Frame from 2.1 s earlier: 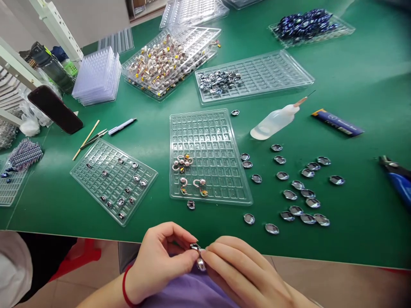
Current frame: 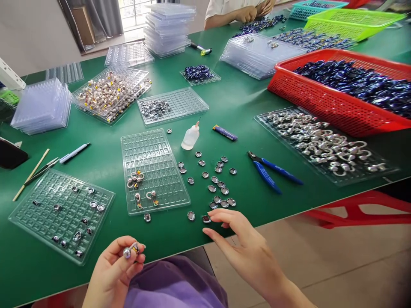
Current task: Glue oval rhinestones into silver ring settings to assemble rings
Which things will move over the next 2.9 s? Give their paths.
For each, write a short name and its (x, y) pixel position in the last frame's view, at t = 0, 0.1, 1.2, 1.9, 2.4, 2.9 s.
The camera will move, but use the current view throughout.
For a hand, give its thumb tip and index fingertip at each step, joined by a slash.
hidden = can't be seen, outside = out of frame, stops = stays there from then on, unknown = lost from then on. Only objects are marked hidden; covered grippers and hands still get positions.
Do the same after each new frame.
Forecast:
silver ring with ball end: (132, 251) (132, 248) (143, 252) (148, 262) (143, 261) (143, 255)
oval rhinestone: (206, 219) (206, 219) (179, 254) (163, 264) (161, 263) (158, 265)
left hand: (140, 249)/(134, 243) (139, 248)/(134, 240) (148, 261)/(143, 246) (152, 270)/(148, 257) (149, 268)/(143, 255) (142, 259)/(143, 248)
right hand: (212, 225)/(210, 221) (210, 224)/(208, 221) (178, 258)/(178, 256) (159, 272)/(166, 267) (158, 273)/(163, 271) (158, 269)/(163, 272)

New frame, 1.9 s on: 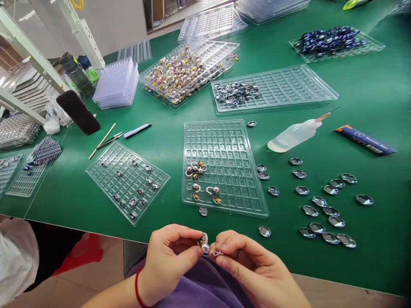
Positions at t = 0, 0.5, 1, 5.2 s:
silver ring with ball end: (204, 244) (201, 241) (197, 235) hidden
oval rhinestone: (216, 252) (213, 251) (210, 251) (215, 229)
oval rhinestone: (302, 190) (302, 190) (302, 190) (305, 177)
left hand: (208, 253)/(206, 239) (208, 250)/(201, 236) (194, 238)/(198, 229) unknown
right hand: (216, 258)/(225, 257) (214, 258)/(222, 260) (218, 256)/(228, 261) (324, 176)/(309, 175)

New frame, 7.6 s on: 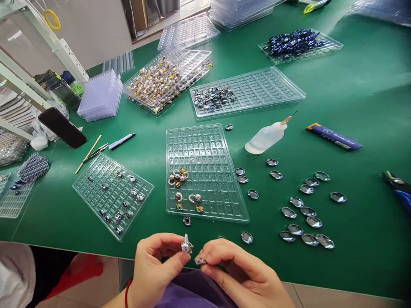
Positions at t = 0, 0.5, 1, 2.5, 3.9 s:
silver ring with ball end: (186, 245) (187, 246) (184, 246) (194, 261) (189, 259)
oval rhinestone: (200, 261) (197, 246) (225, 237) stops
translucent glue bottle with needle tip: (266, 138) (266, 138) (266, 138) (255, 263) (309, 192)
left hand: (192, 255)/(187, 242) (191, 257)/(186, 242) (187, 257)/(183, 244) (184, 263)/(196, 260) (182, 259)/(192, 257)
right hand: (204, 266)/(207, 269) (206, 249)/(197, 249) (261, 221)/(253, 213) (245, 261)/(236, 247) (291, 193)/(295, 175)

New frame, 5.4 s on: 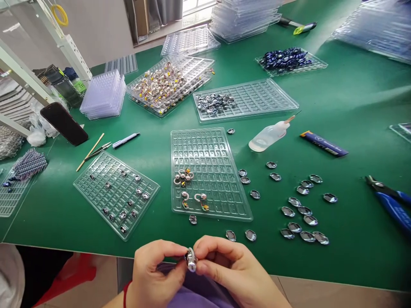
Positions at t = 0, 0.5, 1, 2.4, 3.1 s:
silver ring with ball end: (191, 260) (193, 264) (192, 276) (198, 275) (194, 277)
oval rhinestone: (196, 258) hidden hidden (200, 267) (190, 269)
left hand: (185, 260)/(190, 255) (186, 263)/(196, 258) (189, 275)/(186, 266) (193, 267)/(186, 280) (192, 271)/(195, 291)
right hand: (192, 272)/(196, 262) (192, 259)/(194, 260) (193, 269)/(177, 260) (198, 268)/(199, 265) (201, 267)/(203, 278)

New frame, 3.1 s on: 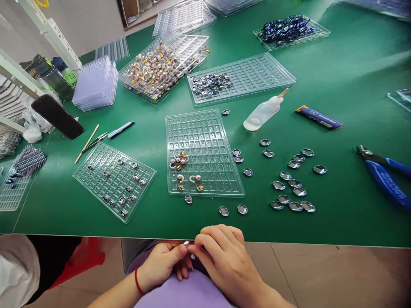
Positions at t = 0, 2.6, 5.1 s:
left hand: (187, 244)/(191, 262) (144, 247)/(148, 264) (92, 173)/(93, 173)
right hand: (195, 240)/(198, 250) (273, 147)/(252, 148) unknown

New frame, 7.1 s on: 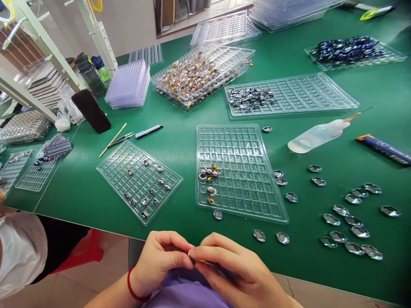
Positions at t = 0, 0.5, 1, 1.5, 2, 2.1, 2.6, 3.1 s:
silver ring with ball end: (198, 261) (204, 278) (205, 264) (202, 257) (209, 269) (211, 273) (209, 269) (211, 272)
dark faceted rhinestone: (192, 258) (198, 268) (200, 261) (200, 255) (201, 255) (203, 257) (204, 257) (211, 257)
left hand: (199, 267)/(189, 252) (200, 276)/(195, 264) (200, 263)/(201, 255) (203, 263)/(201, 250) (203, 258)/(201, 248) (207, 263)/(202, 250) (211, 264)/(206, 253) (211, 268)/(211, 260)
right hand: (203, 261)/(189, 261) (211, 277)/(193, 267) (210, 269)/(199, 257) (204, 258)/(209, 266) (231, 273)/(210, 275) (231, 277)/(210, 276) (221, 271)/(206, 269) (223, 271)/(208, 272)

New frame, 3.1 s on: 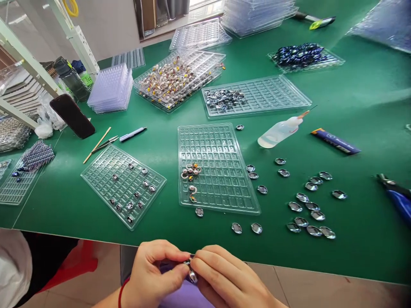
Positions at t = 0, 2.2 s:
silver ring with ball end: (191, 272) (180, 216)
dark faceted rhinestone: (191, 258) (178, 220)
left hand: (192, 268)/(192, 261) (192, 237)/(191, 228)
right hand: (201, 270)/(187, 273) (401, 189)/outside

